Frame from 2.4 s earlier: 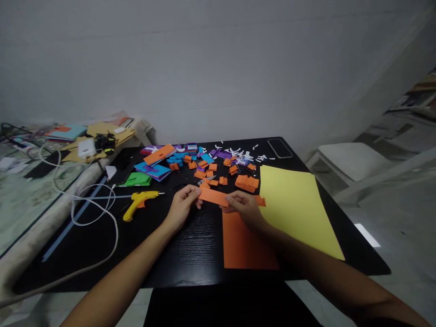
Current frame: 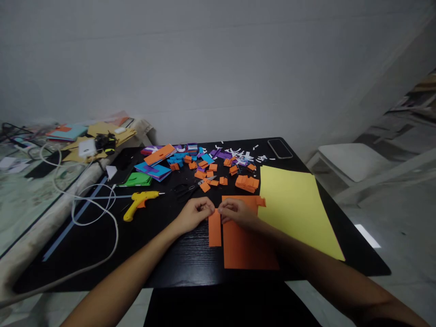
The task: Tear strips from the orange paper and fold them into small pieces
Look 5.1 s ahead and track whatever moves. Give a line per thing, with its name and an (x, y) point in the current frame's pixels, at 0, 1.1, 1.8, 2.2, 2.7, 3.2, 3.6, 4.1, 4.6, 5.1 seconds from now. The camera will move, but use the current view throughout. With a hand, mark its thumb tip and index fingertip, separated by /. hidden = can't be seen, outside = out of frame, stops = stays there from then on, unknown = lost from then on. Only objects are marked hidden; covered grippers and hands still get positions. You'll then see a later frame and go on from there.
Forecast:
long folded orange paper strip: (215, 228) (222, 234) (222, 235) (217, 230) (214, 232) (213, 234) (212, 235) (211, 232) (215, 231) (215, 231)
right hand: (215, 211)/(219, 212) (217, 215)/(218, 217) (218, 217)/(219, 218) (215, 213)/(218, 214) (215, 214)/(219, 214) (218, 216)/(220, 216) (217, 217)/(220, 216) (218, 213)/(220, 209) (218, 216)/(216, 209) (219, 219)/(216, 210)

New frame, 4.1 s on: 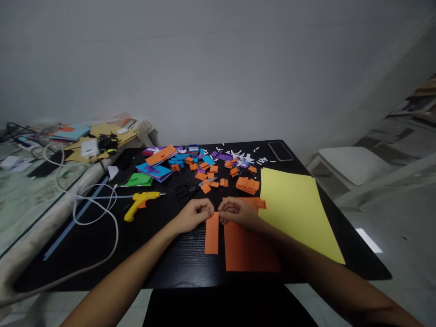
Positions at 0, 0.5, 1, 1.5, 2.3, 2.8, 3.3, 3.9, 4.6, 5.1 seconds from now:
long folded orange paper strip: (212, 233) (216, 233) (216, 233) (215, 233) (224, 233) (213, 235) (212, 215) (214, 207) (218, 209) (218, 208)
left hand: (214, 213)/(211, 216) (218, 211)/(213, 217) (218, 211)/(213, 216) (218, 211)/(213, 216) (218, 214)/(215, 217) (217, 211)/(212, 215) (212, 202)/(215, 199) (213, 208)/(213, 203) (218, 207)/(214, 210) (218, 207)/(214, 208)
right hand: (218, 214)/(220, 211) (219, 217)/(216, 211) (219, 221)/(217, 211) (220, 222)/(217, 211) (219, 214)/(219, 212) (216, 223)/(215, 219) (217, 220)/(217, 209) (218, 213)/(216, 205) (219, 207)/(221, 211) (219, 209)/(225, 210)

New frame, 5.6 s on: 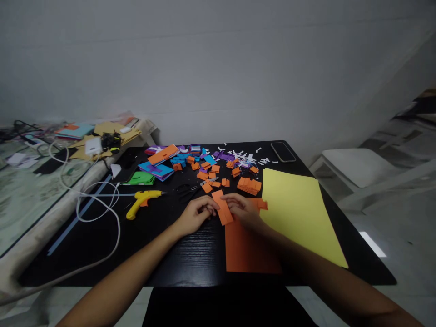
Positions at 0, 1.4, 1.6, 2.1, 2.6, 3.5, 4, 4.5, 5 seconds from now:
long folded orange paper strip: (223, 208) (222, 221) (222, 220) (222, 218) (224, 218) (221, 217) (222, 218) (220, 219) (224, 217)
small folded orange paper piece: (206, 165) hidden hidden (216, 199) (215, 198) (221, 200) (221, 200) (222, 201) (222, 198)
left hand: (214, 210)/(219, 210) (204, 172)/(207, 164) (211, 173)/(212, 167) (219, 200)/(217, 196) (219, 200)/(217, 195) (222, 205)/(221, 198) (222, 204)/(221, 198) (221, 203)/(219, 199) (219, 201)/(218, 197)

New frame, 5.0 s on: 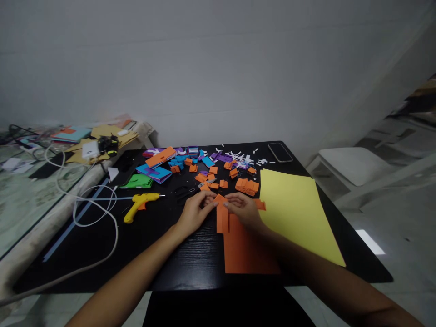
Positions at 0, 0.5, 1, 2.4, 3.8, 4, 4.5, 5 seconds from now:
long folded orange paper strip: (222, 218) (220, 220) (219, 219) (226, 220) (230, 214) stops

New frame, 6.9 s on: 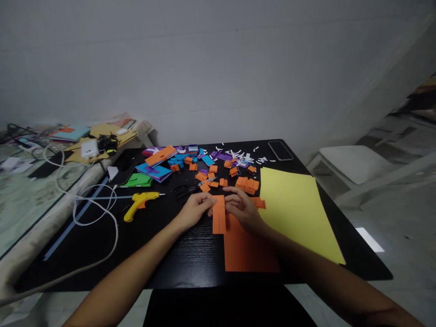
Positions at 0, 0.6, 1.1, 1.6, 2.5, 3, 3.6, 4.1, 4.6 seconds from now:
long folded orange paper strip: (219, 215) (217, 214) (218, 213) (221, 212) (222, 213) (222, 211) (221, 200) (220, 203) (217, 199)
left hand: (219, 198)/(213, 209) (217, 196)/(213, 207) (218, 198)/(212, 208) (220, 202)/(217, 208) (223, 206)/(217, 210) (221, 204)/(217, 204) (213, 203)/(214, 203) (215, 203)/(216, 196) (205, 192)/(204, 192)
right hand: (225, 205)/(223, 192) (222, 214)/(219, 202) (221, 211)/(219, 205) (218, 210)/(224, 205) (219, 208)/(223, 202) (220, 207)/(223, 203) (222, 203)/(226, 198) (220, 205)/(224, 199) (223, 201)/(225, 197)

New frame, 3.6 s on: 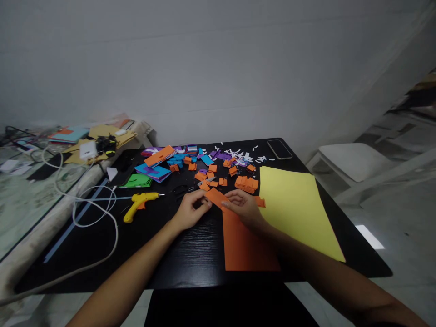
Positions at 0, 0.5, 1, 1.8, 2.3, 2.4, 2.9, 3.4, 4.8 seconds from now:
left hand: (213, 202)/(213, 202) (215, 203)/(216, 195) (204, 191)/(203, 192) (216, 201)/(215, 201) (217, 204)/(218, 203) (217, 204)/(218, 202) (217, 204)/(217, 204) (215, 199)/(214, 198) (218, 205)/(215, 209)

